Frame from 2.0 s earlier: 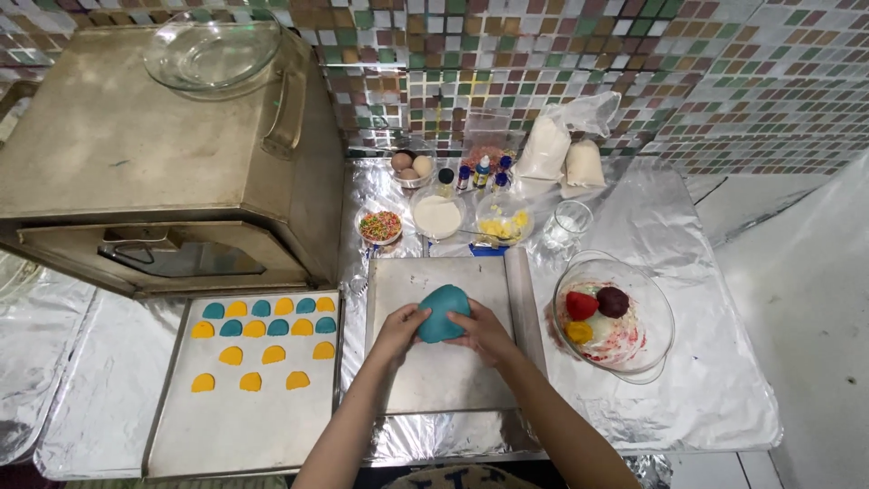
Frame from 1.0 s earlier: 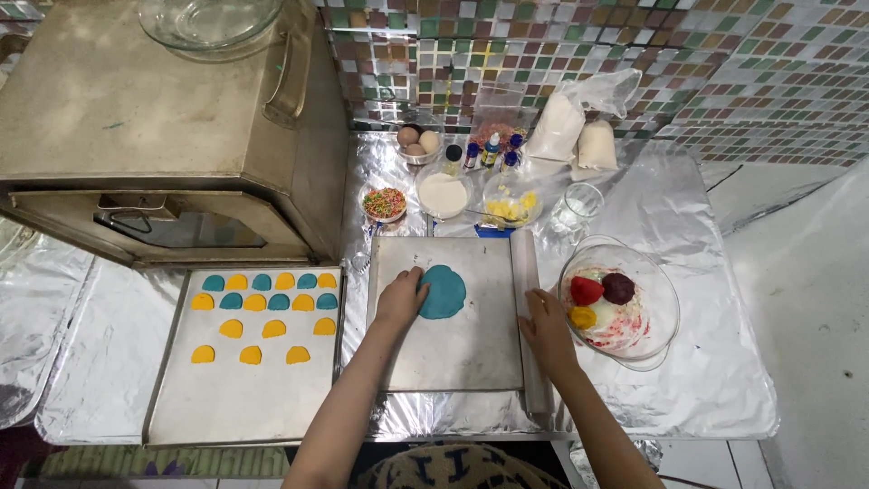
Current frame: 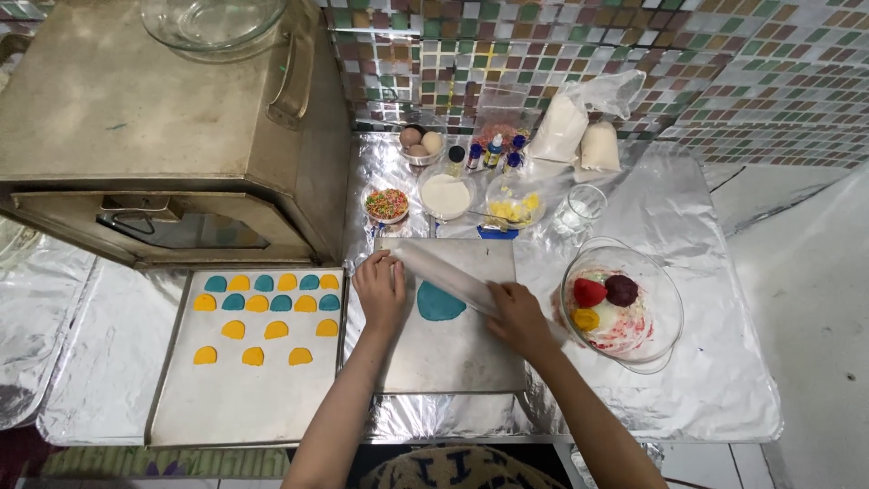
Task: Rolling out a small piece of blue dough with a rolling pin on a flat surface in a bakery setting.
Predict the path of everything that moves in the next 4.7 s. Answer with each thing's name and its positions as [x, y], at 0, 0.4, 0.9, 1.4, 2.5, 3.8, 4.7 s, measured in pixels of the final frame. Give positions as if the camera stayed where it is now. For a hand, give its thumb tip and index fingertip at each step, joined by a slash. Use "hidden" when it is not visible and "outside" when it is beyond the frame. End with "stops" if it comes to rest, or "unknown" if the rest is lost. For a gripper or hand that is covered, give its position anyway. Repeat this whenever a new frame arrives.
grey rolling pin: [472, 291] [430, 285] [429, 284] [430, 296] [430, 287] [432, 301] [431, 300]
left hand: [398, 264]/[396, 265] [417, 249]/[404, 248] [413, 249]/[400, 240] [418, 277]/[399, 252] [420, 266]/[403, 242] [423, 294]/[407, 268] [423, 291]/[410, 268]
right hand: [488, 319]/[487, 283] [451, 295]/[436, 272] [442, 245]/[455, 235] [450, 277]/[457, 257] [449, 265]/[456, 243] [450, 296]/[458, 268] [449, 291]/[456, 267]

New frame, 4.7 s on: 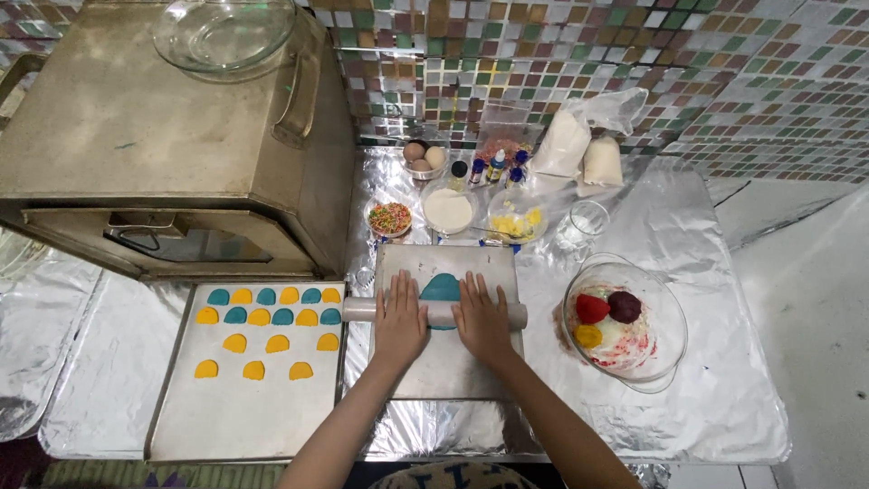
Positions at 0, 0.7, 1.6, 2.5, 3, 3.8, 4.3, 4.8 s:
grey rolling pin: [434, 312] [434, 306] [435, 322] [434, 314] [436, 322] [437, 322] [437, 328] [437, 330]
left hand: [427, 304]/[413, 280] [426, 271]/[410, 254] [430, 304]/[413, 277] [430, 286]/[415, 262] [433, 305]/[417, 279] [435, 302]/[422, 275] [435, 314]/[423, 285] [435, 319]/[423, 291]
right hand: [453, 304]/[460, 279] [451, 283]/[463, 257] [454, 319]/[464, 291] [448, 301]/[460, 273] [451, 326]/[461, 293] [452, 322]/[459, 290] [452, 334]/[461, 299] [451, 340]/[463, 304]

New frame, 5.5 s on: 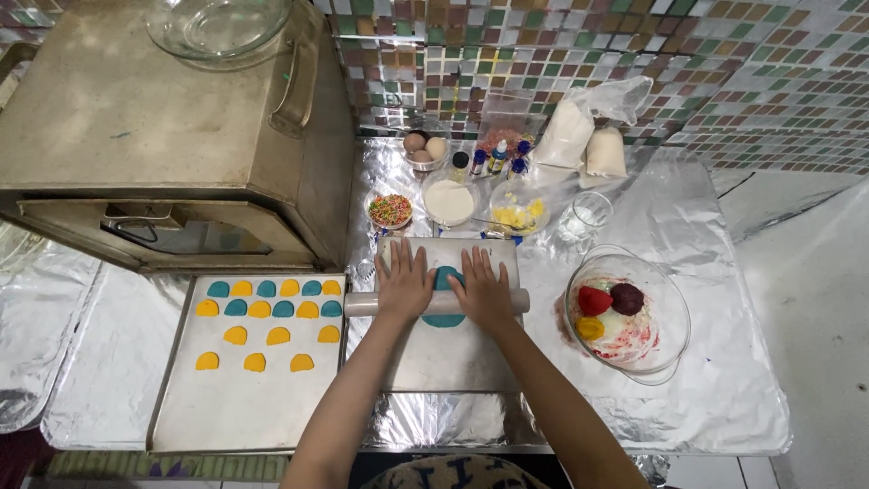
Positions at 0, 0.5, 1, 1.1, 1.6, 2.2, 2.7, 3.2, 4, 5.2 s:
grey rolling pin: [437, 303] [438, 320] [437, 304] [437, 306] [439, 325] [438, 303] [438, 325] [437, 305] [437, 298] [435, 277]
left hand: [437, 268]/[422, 249] [439, 302]/[428, 274] [440, 271]/[429, 246] [439, 276]/[429, 250] [440, 310]/[426, 283] [429, 263]/[413, 249] [434, 311]/[419, 288] [437, 279]/[422, 264] [436, 302]/[424, 273] [434, 299]/[424, 269]
right hand: [447, 278]/[463, 251] [457, 311]/[465, 281] [453, 274]/[463, 249] [454, 278]/[463, 253] [456, 319]/[466, 289] [451, 272]/[462, 250] [455, 325]/[465, 294] [450, 279]/[459, 256] [444, 306]/[455, 276] [448, 286]/[451, 260]

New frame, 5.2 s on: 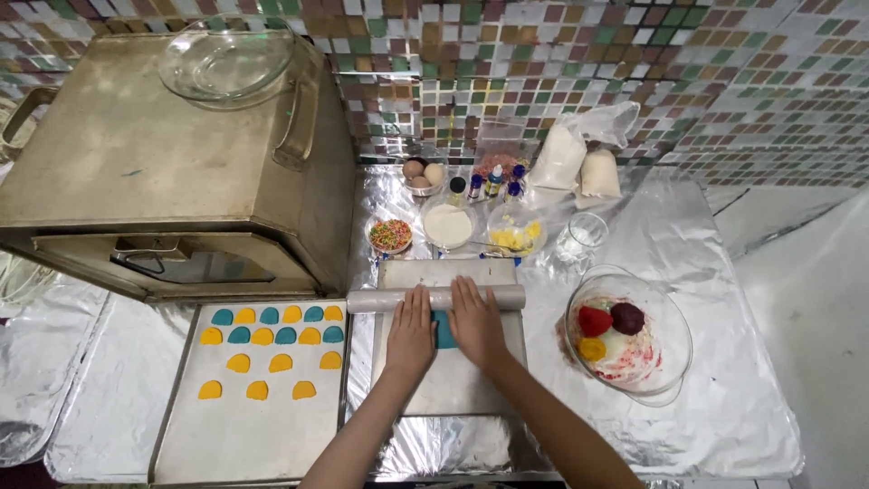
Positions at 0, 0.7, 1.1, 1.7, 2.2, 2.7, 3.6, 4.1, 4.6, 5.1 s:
grey rolling pin: [436, 299] [434, 280] [434, 281] [435, 282] [434, 284] [434, 285] [433, 283] [434, 289] [434, 279] [435, 287]
left hand: [436, 321]/[425, 292] [437, 287]/[426, 259] [438, 283]/[425, 260] [435, 289]/[427, 261] [437, 290]/[426, 267] [436, 294]/[427, 268] [436, 287]/[424, 263] [437, 297]/[424, 270] [436, 274]/[422, 253] [435, 291]/[424, 266]
right hand: [449, 308]/[452, 282] [453, 289]/[452, 261] [449, 289]/[451, 259] [451, 291]/[450, 262] [450, 296]/[451, 267] [451, 298]/[452, 269] [451, 294]/[451, 265] [453, 303]/[452, 274] [451, 280]/[451, 253] [454, 298]/[452, 269]

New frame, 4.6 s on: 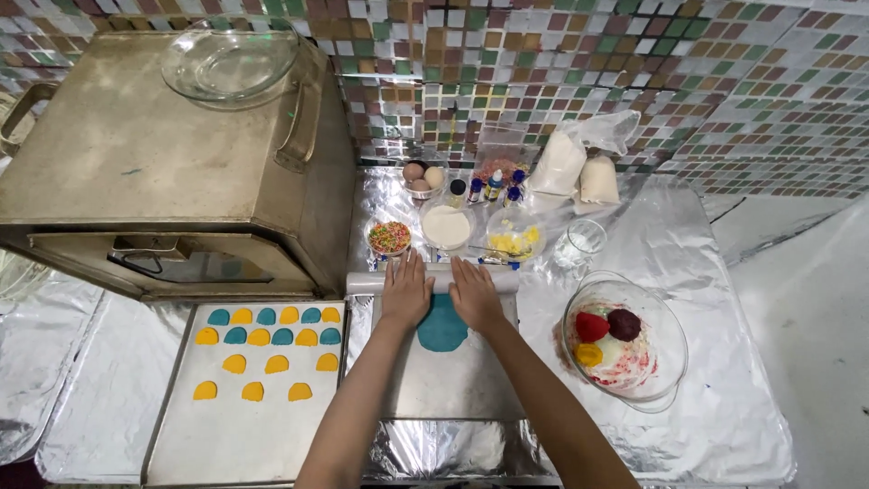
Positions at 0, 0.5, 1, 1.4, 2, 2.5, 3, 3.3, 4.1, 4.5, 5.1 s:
grey rolling pin: [433, 283] [434, 291] [435, 300] [436, 298] [436, 304] [437, 312] [436, 292] [435, 308] [438, 305] [437, 316] [438, 318]
left hand: [435, 278]/[422, 256] [435, 295]/[424, 270] [435, 285]/[419, 265] [434, 286]/[418, 264] [435, 298]/[422, 277] [435, 316]/[424, 290] [437, 276]/[425, 252] [435, 306]/[422, 281] [427, 282]/[410, 260] [430, 304]/[413, 281] [431, 309]/[416, 287]
right hand: [450, 284]/[451, 258] [453, 303]/[451, 273] [455, 323]/[453, 290] [448, 282]/[457, 266] [452, 293]/[460, 272] [453, 311]/[460, 283] [452, 271]/[461, 244] [453, 301]/[463, 275] [451, 277]/[462, 266] [455, 299]/[460, 272] [454, 306]/[460, 279]

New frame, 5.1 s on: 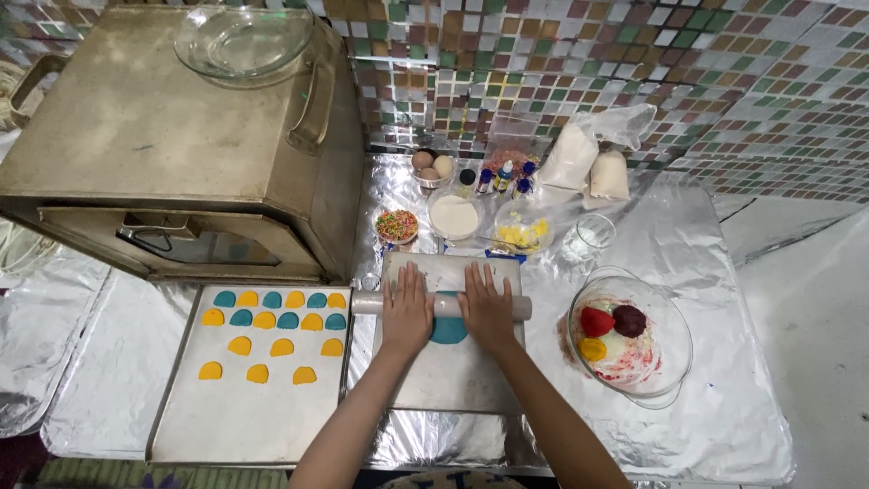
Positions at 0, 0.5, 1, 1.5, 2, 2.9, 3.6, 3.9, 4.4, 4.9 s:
blue dough piece: [448, 322] [449, 323] [445, 325] [449, 320] [450, 321] [449, 311] stops
grey rolling pin: [441, 306] [442, 310] [440, 311] [442, 316] [442, 307] [439, 275] [440, 279] [440, 302] [441, 307] [441, 315]
left hand: [435, 296]/[421, 274] [436, 308]/[424, 285] [433, 311]/[423, 288] [434, 324]/[425, 296] [435, 304]/[424, 281] [441, 299]/[431, 275] [446, 351]/[434, 319] [445, 349]/[433, 323] [426, 277]/[413, 266] [426, 295]/[412, 280]
right hand: [457, 293]/[465, 267] [457, 307]/[466, 277] [453, 313]/[466, 281] [453, 327]/[470, 291] [461, 302]/[474, 272] [450, 287]/[462, 256] [452, 298]/[465, 263] [471, 325]/[476, 296] [460, 281]/[470, 261] [465, 297]/[468, 270]

